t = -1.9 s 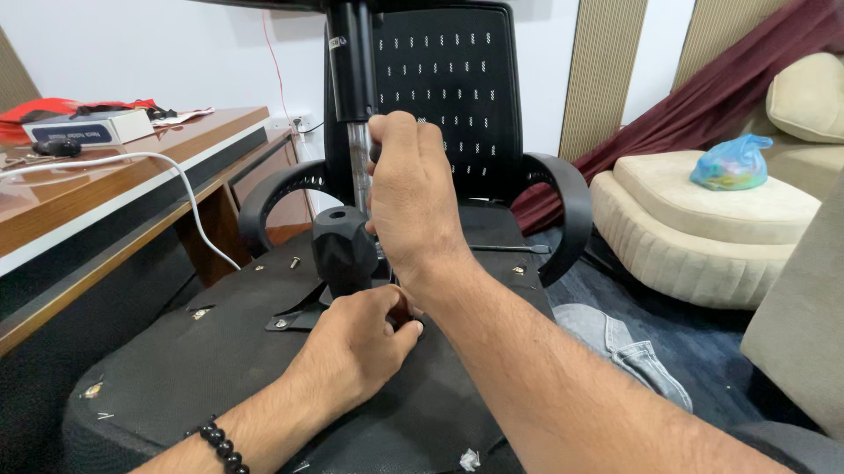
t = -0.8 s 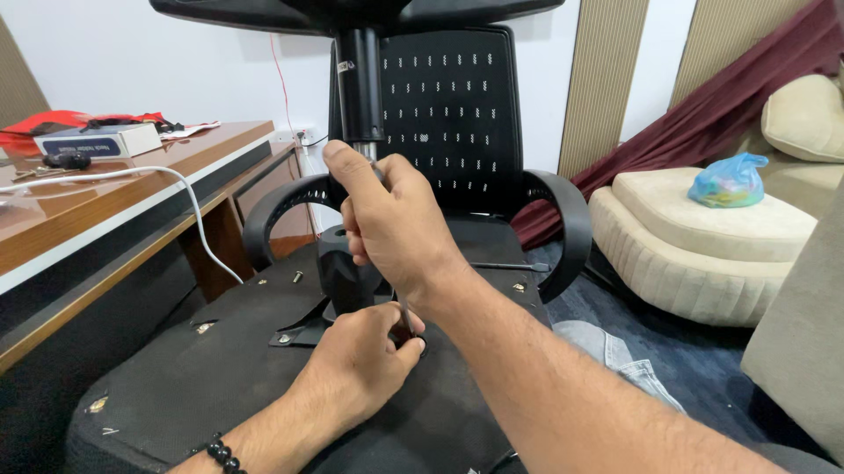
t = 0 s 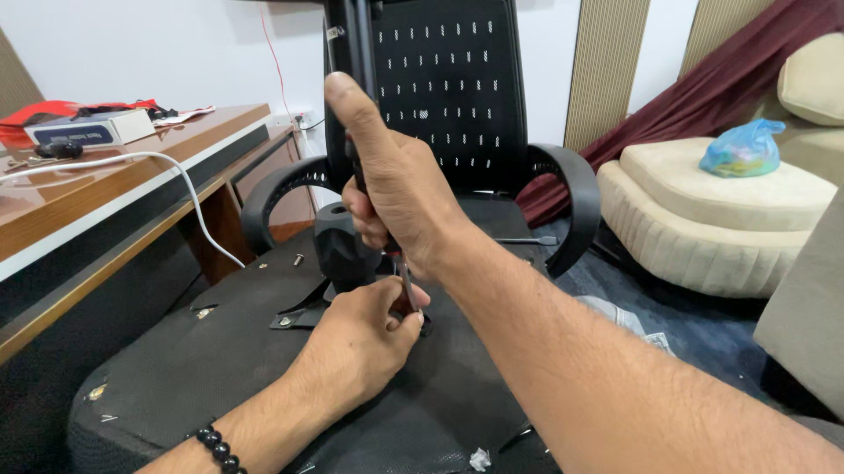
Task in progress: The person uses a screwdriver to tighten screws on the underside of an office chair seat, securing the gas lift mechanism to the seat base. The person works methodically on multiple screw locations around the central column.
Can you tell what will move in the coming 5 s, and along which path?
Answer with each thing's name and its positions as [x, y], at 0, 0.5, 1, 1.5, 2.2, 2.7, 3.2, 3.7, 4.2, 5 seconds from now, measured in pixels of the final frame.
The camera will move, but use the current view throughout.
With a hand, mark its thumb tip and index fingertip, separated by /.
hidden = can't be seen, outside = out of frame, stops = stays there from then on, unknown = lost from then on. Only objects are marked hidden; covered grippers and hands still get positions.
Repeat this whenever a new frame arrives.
red and black screwdriver: [382, 224] [379, 208] [404, 212] [409, 202] [397, 208] [414, 222] [407, 214] [408, 212] [416, 216] [433, 219]
right hand: [342, 91]/[339, 165] [354, 112]/[329, 170] [369, 101]/[379, 135] [398, 101]/[370, 148] [391, 99]/[374, 161] [405, 82]/[402, 160] [407, 85]/[384, 155] [420, 89]/[396, 171] [385, 82]/[387, 138] [465, 73]/[437, 160]

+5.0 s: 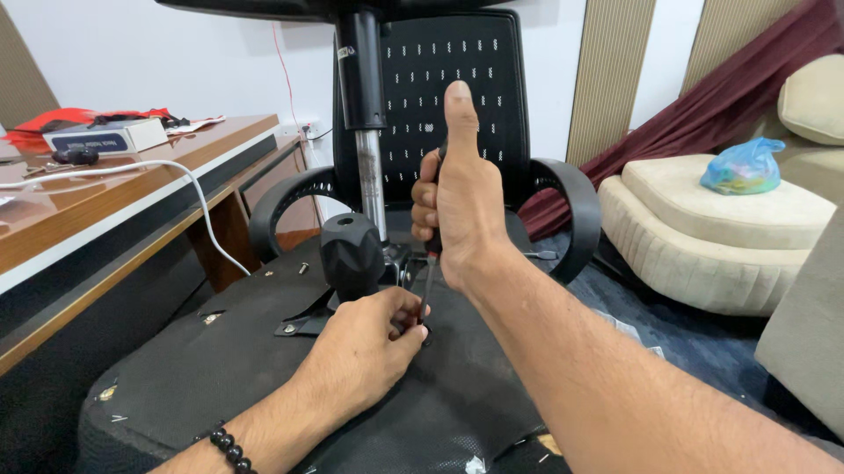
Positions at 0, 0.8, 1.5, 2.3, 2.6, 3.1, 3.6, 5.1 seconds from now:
red and black screwdriver: [434, 234] [393, 234] [408, 240] [419, 238] [413, 222] [445, 221] [421, 224] [421, 204]
left hand: [423, 327]/[420, 312] [423, 329]/[415, 328] [424, 332]/[410, 328] [429, 327]/[416, 323] [427, 329]/[416, 323] [423, 327]/[417, 312] [430, 329]/[419, 317] [422, 328]/[407, 327]
right hand: [466, 98]/[439, 178] [370, 109]/[366, 181] [384, 115]/[374, 184] [423, 113]/[409, 165] [425, 114]/[395, 181] [482, 107]/[442, 191] [450, 107]/[415, 192] [405, 174]/[414, 179]

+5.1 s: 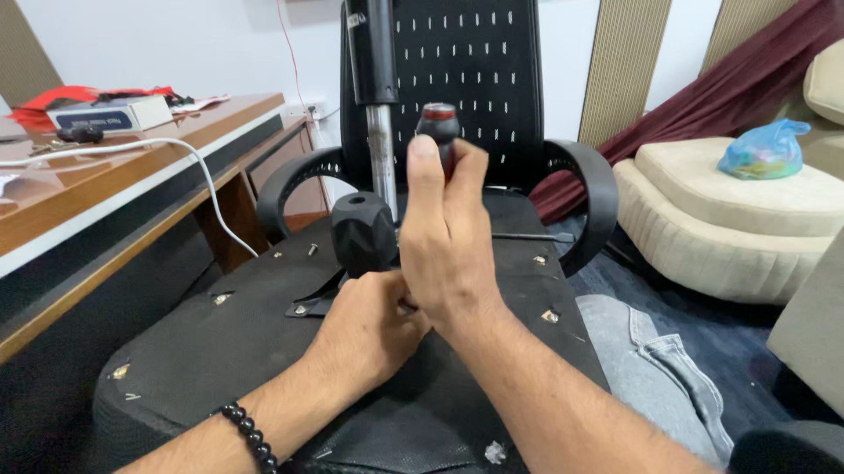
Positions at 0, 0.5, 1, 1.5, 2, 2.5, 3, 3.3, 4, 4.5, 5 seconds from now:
red and black screwdriver: [438, 184] [425, 196] [407, 199] [411, 210] [419, 198] [457, 207] [434, 208] [456, 207] [444, 209] [418, 207] [458, 211]
right hand: [422, 152]/[429, 157] [400, 192]/[414, 203] [412, 214]/[413, 210] [393, 232]/[422, 219] [419, 214]/[404, 222] [432, 202]/[433, 209] [411, 220]/[437, 217] [430, 206]/[429, 205] [419, 217]/[427, 215] [408, 227]/[421, 222] [462, 199]/[433, 204]

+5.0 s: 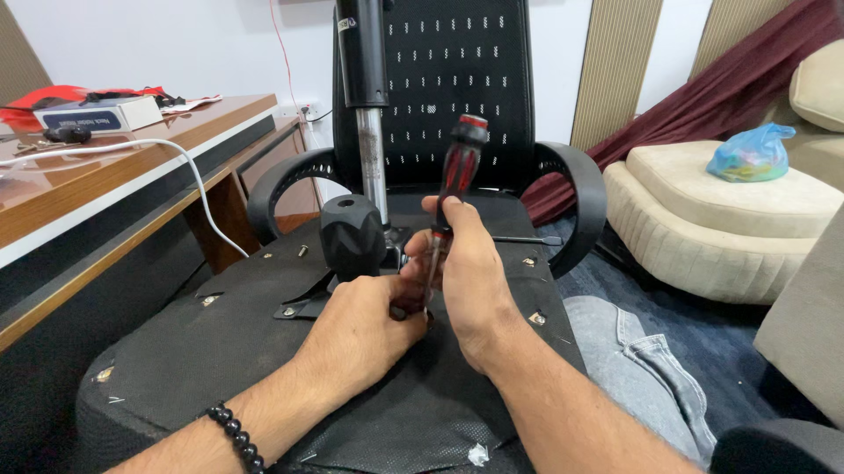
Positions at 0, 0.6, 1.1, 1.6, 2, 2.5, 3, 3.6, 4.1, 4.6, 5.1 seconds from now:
red and black screwdriver: [446, 213] [438, 210] [416, 212] [418, 213] [385, 218] [384, 213] [385, 211] [395, 210] [397, 208] [396, 208] [390, 207]
left hand: [424, 321]/[420, 314] [424, 312]/[422, 306] [422, 317]/[402, 330] [429, 318]/[413, 320] [417, 327]/[406, 326] [417, 324]/[400, 324] stops
right hand: [449, 202]/[421, 206] [412, 213]/[405, 225] [393, 229]/[415, 228] [398, 230]/[392, 229] [370, 246]/[379, 243] [374, 232]/[379, 230] [379, 233]/[389, 229] [383, 225]/[388, 221] [386, 225]/[391, 221] [385, 225]/[390, 219] [382, 228]/[402, 220]

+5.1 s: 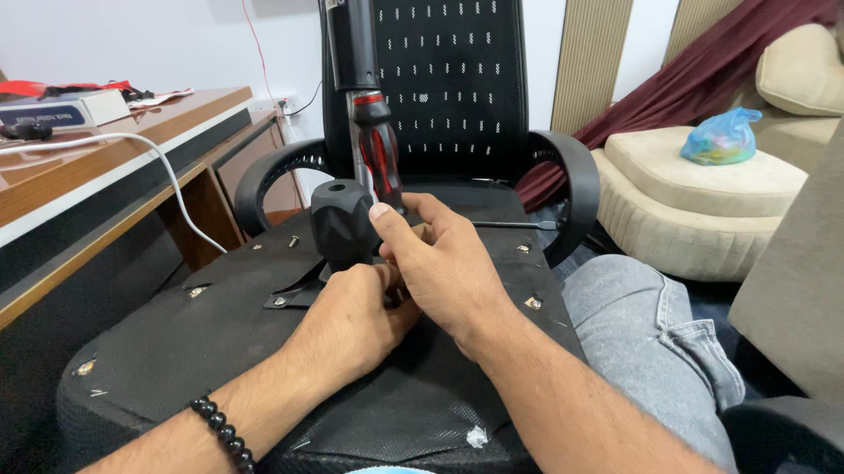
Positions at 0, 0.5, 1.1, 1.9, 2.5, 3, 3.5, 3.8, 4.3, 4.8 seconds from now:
red and black screwdriver: [386, 191] [397, 188] [439, 188] [409, 184] [369, 178] [404, 168] [449, 137] [468, 154] [443, 178] [441, 184]
black office chair seat with gas lift and base: [346, 307] [346, 307] [346, 307] [346, 307] [347, 312] [372, 311] stops
left hand: [423, 300]/[404, 308] [418, 298]/[407, 292] [421, 298]/[417, 293] [299, 250]/[283, 242] [369, 254]/[362, 256] [410, 258]/[388, 260] [383, 261]/[377, 291] [324, 239]/[335, 266] [430, 288]/[445, 283] [439, 292]/[437, 288]
right hand: [381, 212]/[398, 205] [388, 205]/[390, 203] [427, 192]/[417, 210] [399, 201]/[399, 203] [368, 161]/[351, 194] [404, 135]/[384, 183] [438, 132]/[426, 150] [457, 154]/[461, 143] [429, 181]/[443, 155] [424, 192]/[444, 158]

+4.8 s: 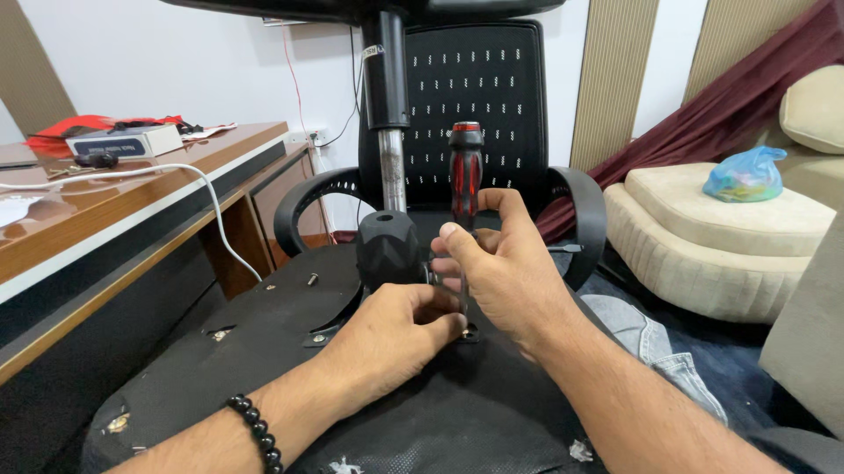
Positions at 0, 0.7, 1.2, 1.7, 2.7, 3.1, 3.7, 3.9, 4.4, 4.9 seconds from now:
left hand: [460, 321]/[458, 317] [467, 313]/[457, 311] [468, 310]/[456, 318] [468, 313]/[456, 315] [459, 326]/[463, 312] [468, 322]/[461, 316] [463, 328]/[452, 292] [466, 325]/[449, 301] [470, 324]/[455, 306] [468, 324]/[455, 296]
right hand: [449, 228]/[467, 197] [443, 222]/[464, 218] [441, 224]/[465, 221] [442, 219]/[454, 226] [453, 227]/[449, 236] [447, 238]/[463, 240] [448, 258]/[450, 269] [446, 261]/[454, 273] [442, 257]/[458, 262] [451, 259]/[460, 272]

